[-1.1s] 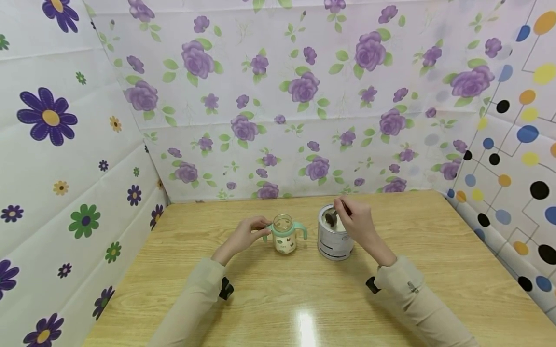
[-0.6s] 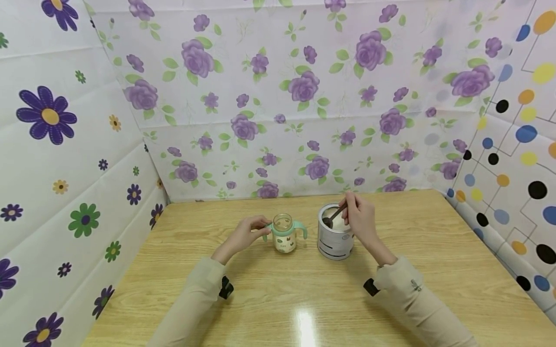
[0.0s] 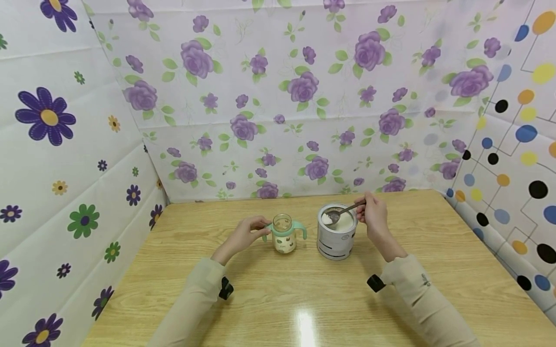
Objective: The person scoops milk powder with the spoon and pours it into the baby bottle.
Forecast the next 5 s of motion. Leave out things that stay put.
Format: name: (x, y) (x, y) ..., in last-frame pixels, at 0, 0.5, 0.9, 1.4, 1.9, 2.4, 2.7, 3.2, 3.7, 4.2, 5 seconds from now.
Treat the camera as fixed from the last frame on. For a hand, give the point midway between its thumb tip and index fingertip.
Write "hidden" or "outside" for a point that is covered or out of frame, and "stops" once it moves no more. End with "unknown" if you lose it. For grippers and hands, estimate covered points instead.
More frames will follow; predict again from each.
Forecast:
dark brown spoon: (344, 210) (343, 207) (342, 207) (337, 205) (333, 205) (330, 206) (327, 206) (324, 206) (319, 205) (312, 206) (302, 207)
right hand: (355, 196) (357, 194) (354, 193) (350, 193) (348, 191) (344, 192) (341, 192) (337, 190) (333, 190) (325, 192) (312, 192)

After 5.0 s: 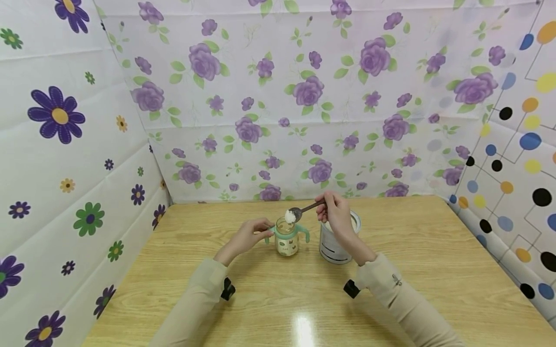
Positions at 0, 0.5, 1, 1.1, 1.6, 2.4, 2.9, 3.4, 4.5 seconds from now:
dark brown spoon: (306, 209) (300, 211) (297, 217) (297, 218) (297, 223) (310, 210) (313, 210) (318, 210) (335, 210)
right hand: (316, 195) (305, 202) (296, 215) (294, 217) (298, 221) (323, 199) (326, 199) (331, 197) (350, 198)

